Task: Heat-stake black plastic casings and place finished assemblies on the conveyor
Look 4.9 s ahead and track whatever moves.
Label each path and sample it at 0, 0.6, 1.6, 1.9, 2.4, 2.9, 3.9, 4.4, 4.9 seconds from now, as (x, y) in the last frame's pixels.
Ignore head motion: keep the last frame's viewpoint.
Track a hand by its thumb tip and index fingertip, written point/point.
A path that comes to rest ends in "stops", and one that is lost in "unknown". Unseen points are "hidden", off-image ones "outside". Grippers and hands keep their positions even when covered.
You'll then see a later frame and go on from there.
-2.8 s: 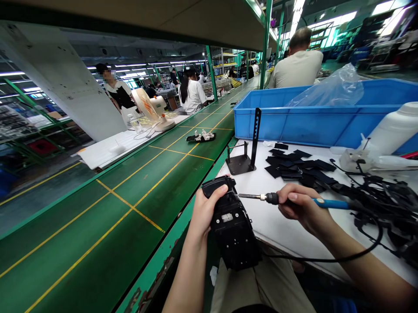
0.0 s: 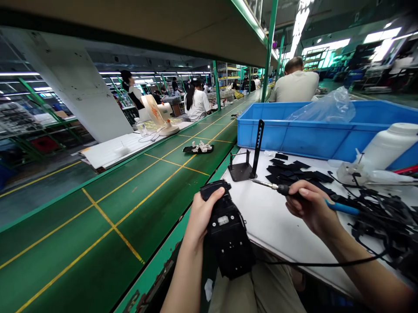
blue-handled soldering iron: (313, 199) (231, 179) stops
black plastic casing with white insert: (227, 229) (213, 197) (275, 218) (284, 218) (286, 223) (281, 226) (277, 225) (279, 227) (282, 225)
small flat black plastic panel: hidden hidden (296, 153) (312, 184) (336, 242) (319, 255) (316, 258) (317, 261) (320, 258)
left hand: (222, 189)/(222, 185) (221, 184)/(215, 165) (312, 231)/(312, 228) (317, 242)/(322, 235) (314, 253)/(320, 248) (314, 258)/(318, 258) (307, 251)/(319, 257) (306, 255)/(322, 260) (310, 247)/(327, 255)
right hand: (294, 191)/(288, 196) (238, 180)/(238, 173) (295, 158)/(291, 155) (325, 180)/(308, 181) (357, 253)/(338, 245) (344, 268)/(319, 252) (341, 274)/(315, 255) (335, 270)/(312, 252) (340, 281)/(320, 256)

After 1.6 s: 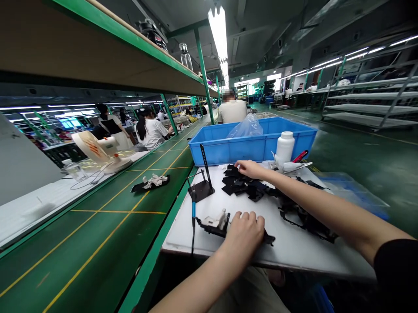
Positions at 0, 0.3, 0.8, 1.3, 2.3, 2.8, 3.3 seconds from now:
small flat black plastic panel: (238, 166) (251, 189) (271, 233) (265, 249) (265, 253) (266, 256) (267, 252)
left hand: (259, 230)/(258, 227) (259, 239)/(261, 231) (258, 250)/(258, 243) (259, 255)/(259, 253) (255, 251)/(261, 252) (254, 256)/(264, 254) (254, 246)/(264, 247)
right hand: (238, 171)/(236, 169) (257, 184)/(248, 188) (282, 235)/(272, 234) (280, 253)/(264, 247) (281, 259)/(265, 251) (277, 257)/(262, 250) (282, 266)/(266, 251)

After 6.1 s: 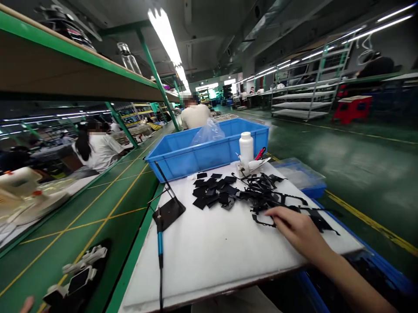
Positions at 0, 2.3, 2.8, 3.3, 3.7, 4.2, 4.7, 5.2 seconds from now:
black plastic casing with white insert: (78, 276) outside outside (149, 286) (185, 275) (181, 273) (176, 286) (177, 284)
thin black plastic side frame: hidden hidden hidden hidden (212, 218) (201, 244) (203, 256) (198, 261)

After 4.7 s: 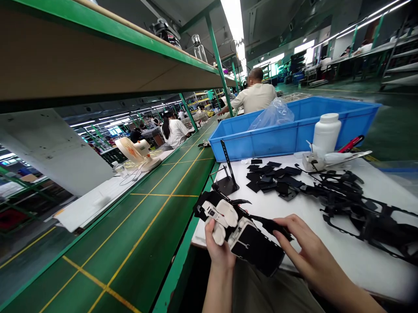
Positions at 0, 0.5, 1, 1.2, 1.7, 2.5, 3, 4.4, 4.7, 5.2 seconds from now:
blue-handled soldering iron: (219, 205) (219, 205) (219, 205) (219, 205) (219, 205) hidden hidden (219, 211) (226, 206) (261, 194)
black plastic casing with white insert: (238, 231) (237, 231) (237, 231) (236, 228) (257, 238) (233, 229) (228, 225) hidden (163, 220) (216, 219)
thin black plastic side frame: (261, 221) (258, 221) (254, 220) (253, 219) (274, 226) (258, 234) (253, 231) hidden hidden hidden
left hand: (213, 218)/(217, 214) (214, 219)/(219, 215) (210, 218)/(228, 204) (209, 216)/(231, 202) (230, 217)/(248, 212) (205, 205)/(229, 199) (199, 206)/(221, 198) unknown
right hand: (278, 234)/(271, 227) (282, 241)/(269, 219) (281, 244)/(268, 222) (278, 245)/(263, 223) (256, 194)/(252, 196) (259, 213)/(253, 208) (259, 235)/(256, 239) (210, 209)/(206, 211) (227, 201)/(221, 203) (250, 199)/(246, 190)

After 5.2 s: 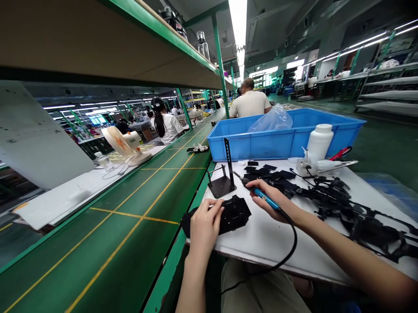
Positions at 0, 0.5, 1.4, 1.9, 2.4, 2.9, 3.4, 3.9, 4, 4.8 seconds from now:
blue-handled soldering iron: (261, 195) (285, 199) (283, 198) (282, 199) (283, 199) (292, 193) (263, 226) (268, 223) (269, 223) (295, 209)
black plastic casing with white insert: (217, 217) (223, 219) (223, 220) (222, 219) (223, 220) (223, 221) (223, 224) (220, 223) (220, 222) (237, 248)
left hand: (221, 209)/(225, 202) (230, 213)/(232, 209) (230, 213)/(234, 210) (231, 213)/(233, 210) (231, 214)/(234, 210) (230, 213)/(233, 210) (236, 217)/(230, 211) (187, 202)/(191, 194) (191, 198)/(190, 191) (225, 207)/(223, 200)
right hand: (253, 198)/(248, 190) (267, 194)/(272, 196) (268, 197)/(276, 199) (268, 197)/(276, 198) (269, 197)/(276, 199) (277, 189)/(285, 193) (248, 215)/(247, 213) (253, 217)/(253, 221) (253, 218)/(253, 223) (277, 205)/(280, 218)

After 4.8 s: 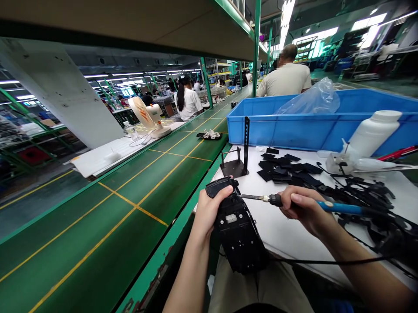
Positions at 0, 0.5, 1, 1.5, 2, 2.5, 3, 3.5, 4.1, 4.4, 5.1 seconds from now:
blue-handled soldering iron: (310, 204) (307, 203) (306, 203) (306, 204) (310, 204) (310, 205) (309, 204) (309, 203) (314, 200) (256, 196) (236, 180)
black plastic casing with white insert: (236, 226) (236, 229) (236, 230) (236, 230) (238, 234) (240, 235) (240, 234) (241, 233) (236, 233) (194, 221) (268, 206)
left hand: (231, 187)/(230, 180) (233, 188)/(232, 184) (233, 188)/(232, 182) (233, 188)/(232, 184) (228, 185)/(233, 188) (233, 187)/(235, 195) (233, 186)/(236, 193) (232, 186)/(236, 190) (223, 184)/(227, 185) (182, 183)/(185, 180) (310, 221)/(312, 205)
right hand: (289, 196)/(289, 210) (287, 195)/(289, 209) (288, 194)/(289, 207) (286, 193)/(288, 207) (291, 193)/(289, 206) (290, 193)/(288, 206) (290, 193)/(289, 207) (290, 193)/(288, 206) (297, 188)/(291, 198) (246, 191)/(243, 189) unknown

